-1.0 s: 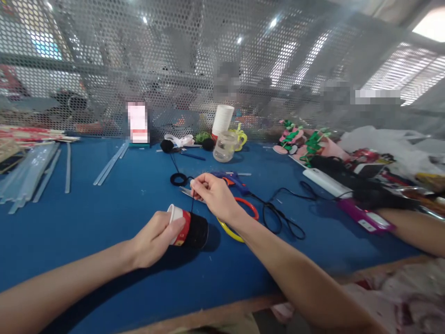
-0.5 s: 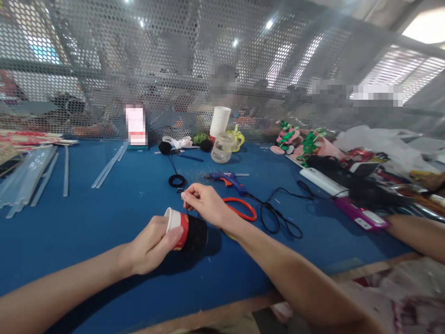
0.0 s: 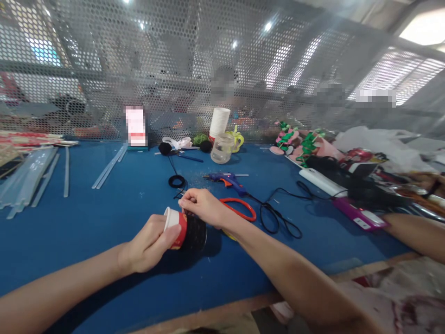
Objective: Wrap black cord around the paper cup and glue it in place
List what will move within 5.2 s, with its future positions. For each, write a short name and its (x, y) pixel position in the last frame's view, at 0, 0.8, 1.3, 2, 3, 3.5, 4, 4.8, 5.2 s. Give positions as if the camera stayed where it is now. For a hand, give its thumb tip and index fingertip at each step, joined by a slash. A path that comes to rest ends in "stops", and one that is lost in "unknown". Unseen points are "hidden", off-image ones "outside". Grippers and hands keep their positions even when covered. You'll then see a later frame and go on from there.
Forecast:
red and white paper cup wrapped in black cord: (185, 231) (182, 229) (175, 207) (171, 209) (169, 198) stops
black cord: (183, 204) (180, 199) (177, 190) (177, 186) stops
blue hot glue gun: (228, 180) (228, 180) (228, 180) (228, 180) (224, 163) (205, 193) (199, 203) (198, 207) (197, 208)
scissors with red and yellow handles: (229, 212) (229, 212) (229, 212) (220, 211) (223, 197) stops
left hand: (178, 225)/(165, 248) (176, 230)/(170, 245) (173, 217)/(176, 225) (177, 198)/(173, 209) (168, 189)/(160, 202) (164, 187)/(159, 201) stops
right hand: (180, 202)/(182, 207) (178, 202)/(179, 206) (183, 202)/(176, 195) (203, 212)/(204, 201) (227, 178)/(226, 172) (201, 206)/(200, 206) (198, 210)/(199, 213) (201, 213)/(196, 212) (201, 213)/(196, 214)

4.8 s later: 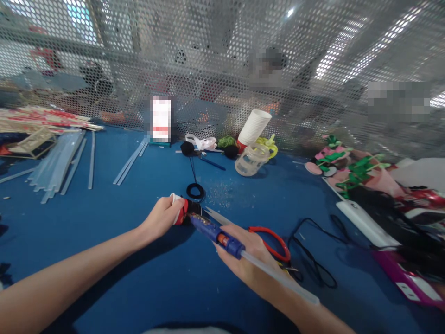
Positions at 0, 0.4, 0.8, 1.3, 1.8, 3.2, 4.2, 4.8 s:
blue hot glue gun: (220, 238) (220, 239) (218, 242) (221, 237) (223, 236) (226, 229) (226, 230) (227, 233)
left hand: (183, 200)/(180, 212) (183, 200)/(181, 212) (183, 200)/(181, 212) (184, 202)/(180, 215) (184, 203)/(178, 219) (184, 206)/(176, 223) stops
right hand: (222, 242)/(216, 239) (222, 243)/(217, 241) (222, 246)/(217, 247) (222, 241)/(218, 243) (222, 239)/(225, 248) (224, 234)/(231, 244) (225, 235)/(228, 242) (227, 239)/(228, 246)

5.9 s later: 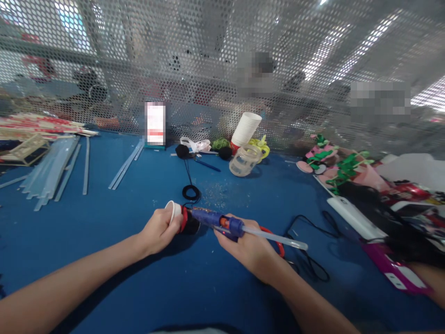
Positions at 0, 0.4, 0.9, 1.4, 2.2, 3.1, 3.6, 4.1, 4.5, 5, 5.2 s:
red and white paper cup wrapped in black cord: (183, 219) (183, 219) (183, 219) (182, 217) (184, 215) (184, 218) (189, 227) (191, 229) (192, 231) (194, 234) (196, 236)
black cord: (191, 193) (191, 193) (191, 193) (191, 193) (191, 193) (191, 193) (196, 199) (201, 206) (206, 205) (204, 207) (201, 208)
blue hot glue gun: (221, 223) (223, 224) (222, 226) (222, 228) (215, 240) (241, 192) (246, 196) stops
left hand: (180, 214)/(174, 229) (180, 215)/(174, 231) (181, 213)/(174, 229) (181, 210)/(174, 227) (181, 206)/(173, 222) (180, 209)/(173, 226) (188, 230)/(180, 247) (187, 216)/(179, 232) (191, 215)/(182, 230) (193, 221)/(180, 240) (191, 225)/(179, 244)
right hand: (221, 228)/(219, 234) (221, 229)/(220, 235) (220, 231)/(221, 235) (222, 236)/(224, 243) (219, 244)/(220, 253) (240, 194)/(244, 202) unknown

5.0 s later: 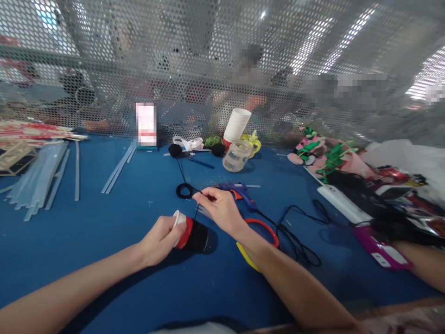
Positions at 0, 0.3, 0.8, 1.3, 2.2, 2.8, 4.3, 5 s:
red and white paper cup wrapped in black cord: (190, 233) (191, 235) (191, 236) (190, 236) (185, 220) (189, 223) (184, 213) (184, 213)
black cord: (197, 205) (195, 206) (191, 209) (187, 207) (186, 197) (186, 196) (185, 191) (185, 191)
blue hot glue gun: (238, 192) (238, 192) (238, 192) (238, 192) (238, 192) (238, 192) (227, 200) (221, 213)
left hand: (187, 220)/(176, 240) (186, 223)/(175, 243) (187, 228)/(173, 249) (186, 230)/(172, 250) (180, 198)/(182, 210) (192, 208)/(186, 224) (182, 203)/(174, 220) (183, 201)/(178, 221)
right hand: (195, 194)/(197, 203) (192, 197)/(194, 207) (186, 206)/(191, 216) (183, 212)/(191, 222) (189, 239)/(188, 204) (195, 224)/(185, 208) (219, 211)/(220, 218) (215, 222)/(216, 229)

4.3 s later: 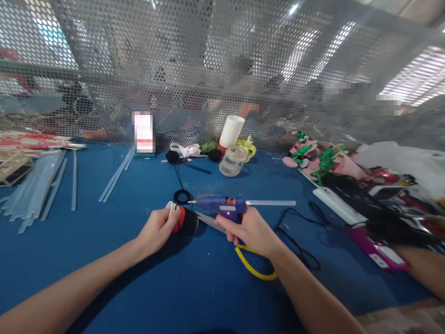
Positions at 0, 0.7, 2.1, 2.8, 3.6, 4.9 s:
blue hot glue gun: (224, 206) (218, 219) (218, 220) (217, 226) stops
right hand: (217, 218)/(218, 224) (214, 229)/(215, 236) (214, 230)/(217, 235) (215, 234)/(219, 236) (216, 235)/(217, 236) (215, 237)/(214, 236)

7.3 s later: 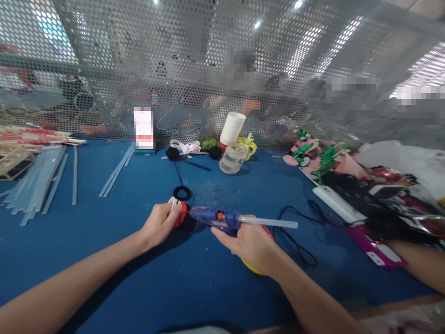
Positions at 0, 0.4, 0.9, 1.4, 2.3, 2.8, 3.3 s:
blue hot glue gun: (218, 218) (220, 215) (219, 213) (219, 219) (218, 217) (218, 217) (231, 193)
right hand: (215, 228)/(216, 232) (215, 224)/(219, 231) (215, 224)/(219, 232) (215, 227)/(219, 234) (216, 227)/(219, 235) (217, 227)/(221, 237) (227, 206)/(229, 208)

